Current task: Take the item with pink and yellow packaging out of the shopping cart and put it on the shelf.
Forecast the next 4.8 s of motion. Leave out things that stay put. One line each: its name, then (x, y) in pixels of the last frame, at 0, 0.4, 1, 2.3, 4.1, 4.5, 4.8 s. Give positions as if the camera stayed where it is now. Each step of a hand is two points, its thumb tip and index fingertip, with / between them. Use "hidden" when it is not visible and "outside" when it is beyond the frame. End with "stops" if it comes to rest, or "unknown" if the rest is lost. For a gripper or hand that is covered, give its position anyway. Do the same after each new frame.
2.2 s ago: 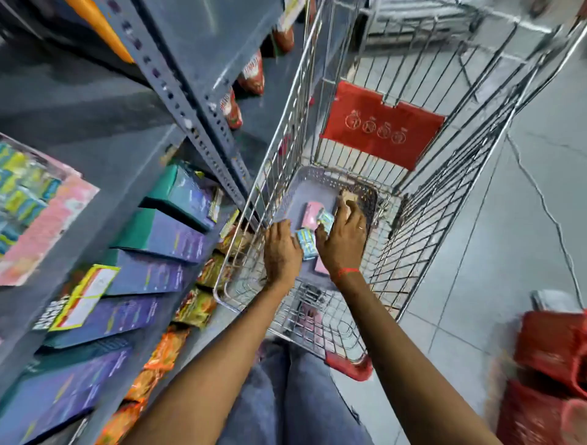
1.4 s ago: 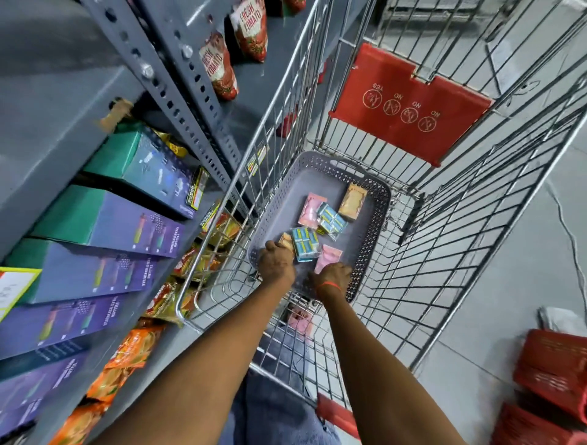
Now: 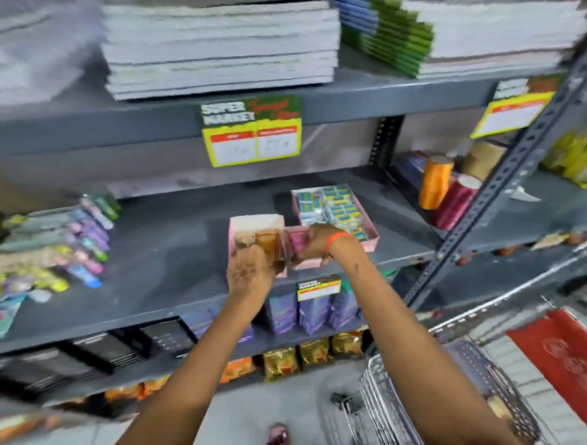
yellow eraser pack: (268, 244) (248, 241) (249, 243) hidden (241, 238) stops
pink eraser pack: (299, 245) (270, 234) (269, 239) hidden (272, 240) (272, 240) hidden
pink eraser pack: (455, 385) (455, 385) (455, 385) (455, 385) (472, 258) (389, 249) (328, 242)
yellow eraser pack: (499, 408) (499, 408) (499, 408) hidden (514, 275) (375, 220) (296, 224)
left hand: (279, 263)/(261, 258) (246, 260)/(240, 257) (238, 262)/(238, 238) (490, 366)/(492, 365) (469, 277)/(446, 251) unknown
right hand: (294, 261)/(307, 259) (264, 252)/(285, 223) (274, 251)/(266, 238) (511, 380)/(522, 386) (481, 273)/(510, 284) (352, 226)/(375, 232) (284, 230)/(305, 230)

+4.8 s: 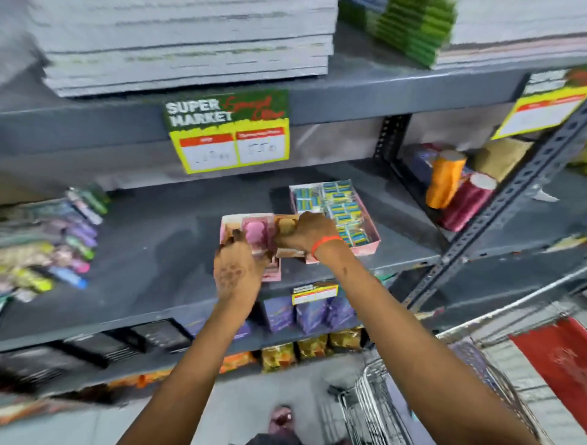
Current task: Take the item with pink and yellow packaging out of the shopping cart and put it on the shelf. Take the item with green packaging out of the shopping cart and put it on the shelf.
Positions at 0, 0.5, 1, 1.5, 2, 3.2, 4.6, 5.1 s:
pink eraser pack: (319, 247) (235, 235) stops
yellow eraser pack: (287, 228) (261, 231) stops
green and blue striped pack: (412, 399) (412, 399) (412, 399) (412, 399) (412, 399) (426, 405) (321, 226) (319, 234)
green and blue striped pack: (467, 411) (467, 411) (467, 411) (467, 411) (467, 411) (458, 407) (347, 225) (344, 228)
right hand: (275, 235)/(299, 233) (247, 241)/(277, 216) (257, 256)/(274, 222) (347, 242)/(365, 241) (488, 364)/(504, 370) (456, 418)/(471, 420) (359, 243)/(353, 216) (348, 238)/(347, 215)

